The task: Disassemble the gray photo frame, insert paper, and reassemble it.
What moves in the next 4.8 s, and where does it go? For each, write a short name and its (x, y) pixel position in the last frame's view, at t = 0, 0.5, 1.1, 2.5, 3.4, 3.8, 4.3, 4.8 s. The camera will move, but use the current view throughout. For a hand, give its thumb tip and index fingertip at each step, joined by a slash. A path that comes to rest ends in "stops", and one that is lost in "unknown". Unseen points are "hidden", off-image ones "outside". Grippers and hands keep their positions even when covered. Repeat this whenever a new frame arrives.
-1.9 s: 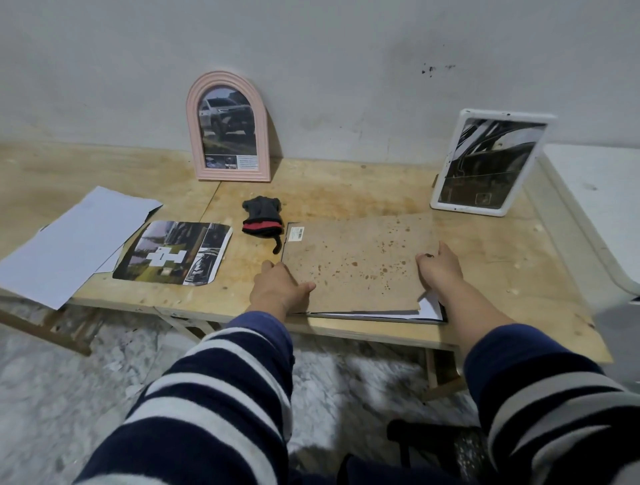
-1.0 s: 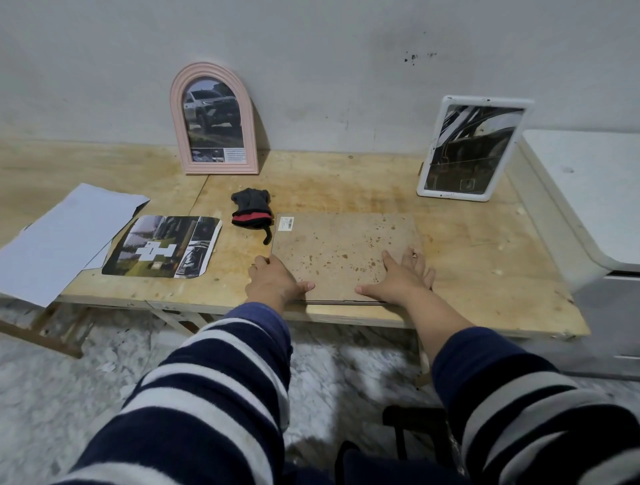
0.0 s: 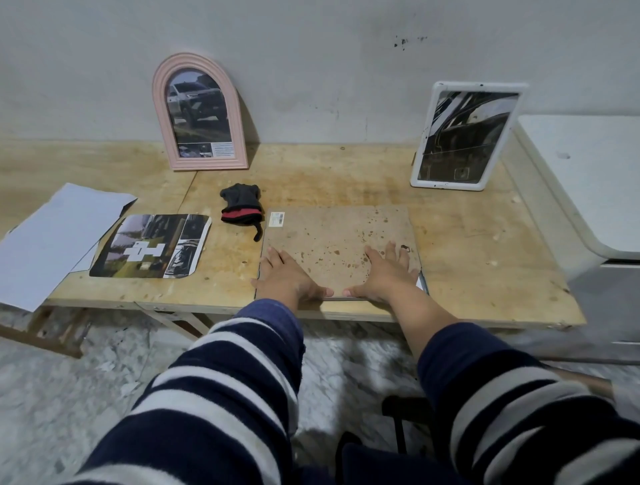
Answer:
gray photo frame: (340, 251) (342, 254) (338, 255) (363, 265) (347, 261) (346, 260) (337, 256) (334, 257)
speckled brown backing board: (340, 250) (341, 253) (338, 254) (364, 263) (347, 260) (346, 259) (337, 255) (334, 256)
left hand: (330, 294)/(278, 249) (285, 288)/(282, 260) (380, 278)/(378, 246) (391, 242)/(383, 209) (365, 236)/(353, 205) (365, 237)/(352, 203) (308, 228)/(296, 203) (309, 232)/(296, 205)
right hand: (344, 292)/(368, 243) (354, 292)/(368, 247) (429, 291)/(422, 254) (416, 255)/(408, 228) (371, 238)/(376, 206) (370, 239)/(375, 206) (328, 230)/(326, 205) (317, 235)/(318, 208)

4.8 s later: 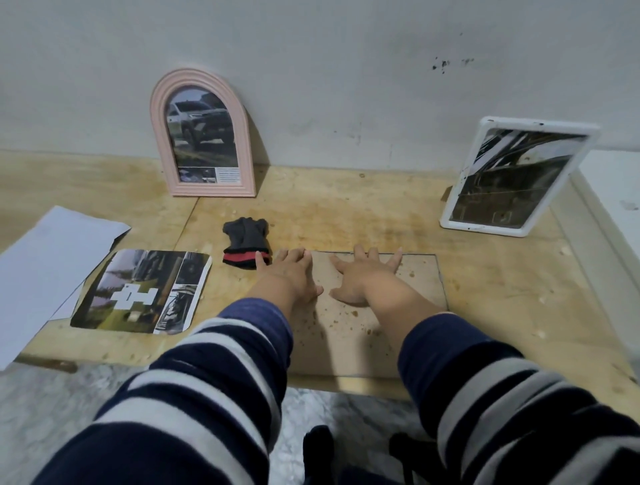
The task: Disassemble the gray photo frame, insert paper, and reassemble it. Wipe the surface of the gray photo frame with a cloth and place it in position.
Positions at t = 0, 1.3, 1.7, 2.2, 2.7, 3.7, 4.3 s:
gray photo frame: (350, 314) (349, 317) (356, 311) (356, 311) (361, 257) (368, 297) (370, 293)
left hand: (322, 285)/(308, 247) (310, 282)/(306, 251) (298, 290)/(289, 256) (281, 316)/(272, 315) (220, 256)/(248, 261) (279, 282)/(282, 289) (291, 271)/(289, 269)
right hand: (332, 289)/(333, 252) (348, 283)/(319, 253) (358, 290)/(357, 264) (431, 317)/(445, 295) (495, 290)/(484, 256) (464, 282)/(453, 273) (435, 272)/(446, 268)

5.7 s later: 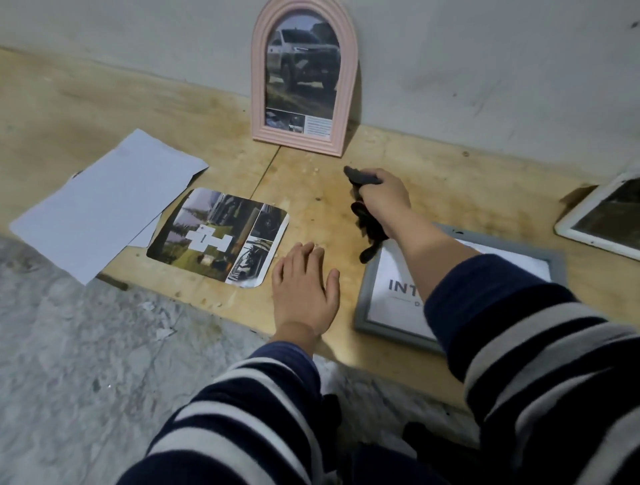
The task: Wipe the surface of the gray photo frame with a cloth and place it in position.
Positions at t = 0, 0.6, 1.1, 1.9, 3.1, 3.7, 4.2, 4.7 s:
black and red cloth: (366, 206) (389, 232) (382, 304) (422, 274) (467, 337) (519, 278) (508, 334) (559, 275)
left hand: (333, 269)/(321, 250) (397, 335)/(358, 264) (399, 341)/(359, 268) (435, 343)/(387, 269) (440, 348)/(392, 272) (514, 365)/(485, 291) (519, 367)/(480, 288) (512, 364)/(474, 295)
right hand: (362, 184)/(353, 174) (404, 243)/(391, 227) (404, 312)/(378, 296) (434, 275)/(414, 258) (488, 338)/(448, 324) (536, 267)/(509, 259) (527, 327)/(494, 308) (583, 267)/(558, 246)

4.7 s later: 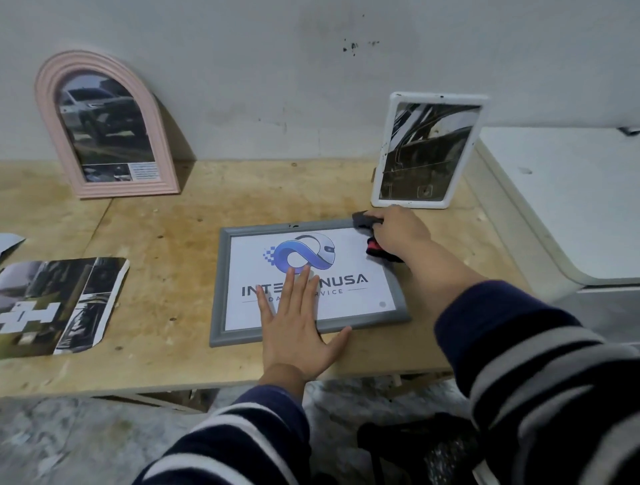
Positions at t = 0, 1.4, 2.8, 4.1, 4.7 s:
black and red cloth: (373, 236) (382, 236) (403, 326) (290, 327) (328, 290)
left hand: (351, 319)/(312, 274) (349, 321)/(315, 276) (350, 320)/(314, 269) (244, 346)/(207, 297) (208, 304)/(200, 280)
right hand: (379, 224)/(363, 214) (396, 225)/(399, 211) (415, 310)/(394, 292) (297, 323)/(287, 316) (313, 278)/(314, 261)

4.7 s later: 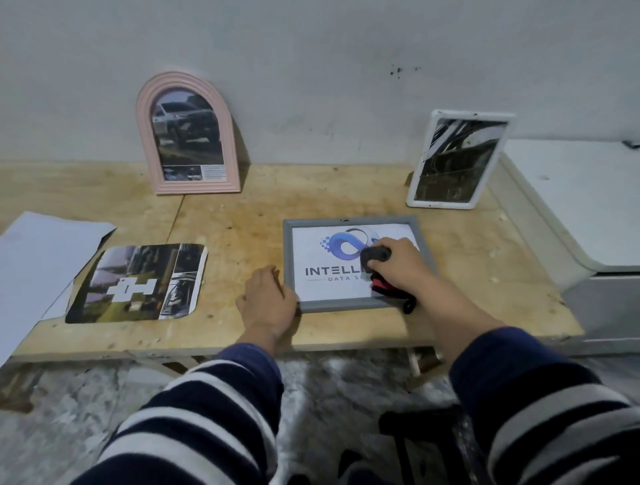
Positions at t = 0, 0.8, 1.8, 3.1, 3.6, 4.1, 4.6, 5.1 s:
gray photo frame: (358, 262) (362, 263) (354, 262) (361, 263) (359, 264) (324, 235) (298, 179) (300, 150)
black and red cloth: (381, 272) (393, 213) (321, 216) (403, 222) (423, 238) (403, 220) (380, 221) (380, 202)
left hand: (284, 281)/(274, 263) (287, 237)/(283, 230) (290, 235)/(283, 227) (287, 237)/(281, 232) (287, 233)/(276, 234) (244, 201)/(239, 198) (213, 140)/(214, 139) (219, 113)/(222, 112)
right hand: (369, 262)/(368, 249) (396, 213)/(388, 210) (318, 216)/(317, 216) (407, 195)/(402, 208) (434, 215)/(425, 228) (426, 200)/(417, 204) (378, 209)/(379, 202) (368, 159)/(364, 146)

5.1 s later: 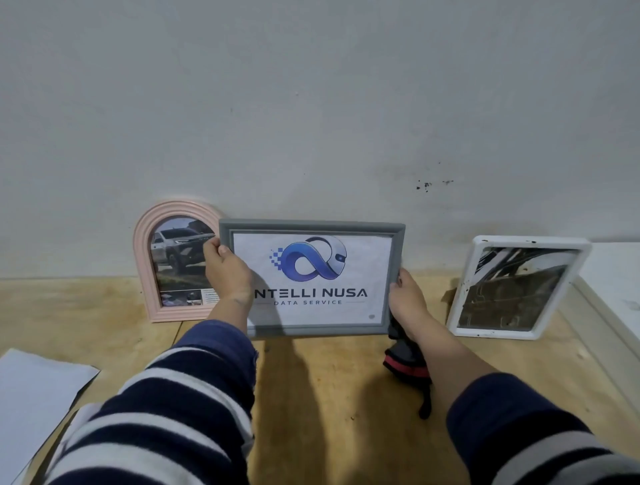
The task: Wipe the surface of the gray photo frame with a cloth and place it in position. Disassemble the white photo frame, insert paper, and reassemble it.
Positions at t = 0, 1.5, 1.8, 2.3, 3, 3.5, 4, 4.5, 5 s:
gray photo frame: (312, 278) (333, 260) stops
white photo frame: (516, 288) (516, 288) (516, 288) (513, 287) (443, 302) (361, 392) (348, 462) (343, 473) (343, 463)
left hand: (218, 247)/(224, 241) (372, 296)/(363, 273) (446, 302)/(431, 272) (486, 284)/(464, 256) (367, 300)/(336, 289) (264, 361)/(291, 348) (243, 435)/(265, 451) (264, 480)/(266, 457) outside/(255, 447)
right hand: (395, 283)/(390, 264) (477, 344)/(479, 318) (574, 343)/(571, 323) (558, 296)/(551, 285) (472, 271)/(457, 262) (374, 361)/(363, 353) (354, 477)/(339, 453) outside (310, 426)/(283, 402)

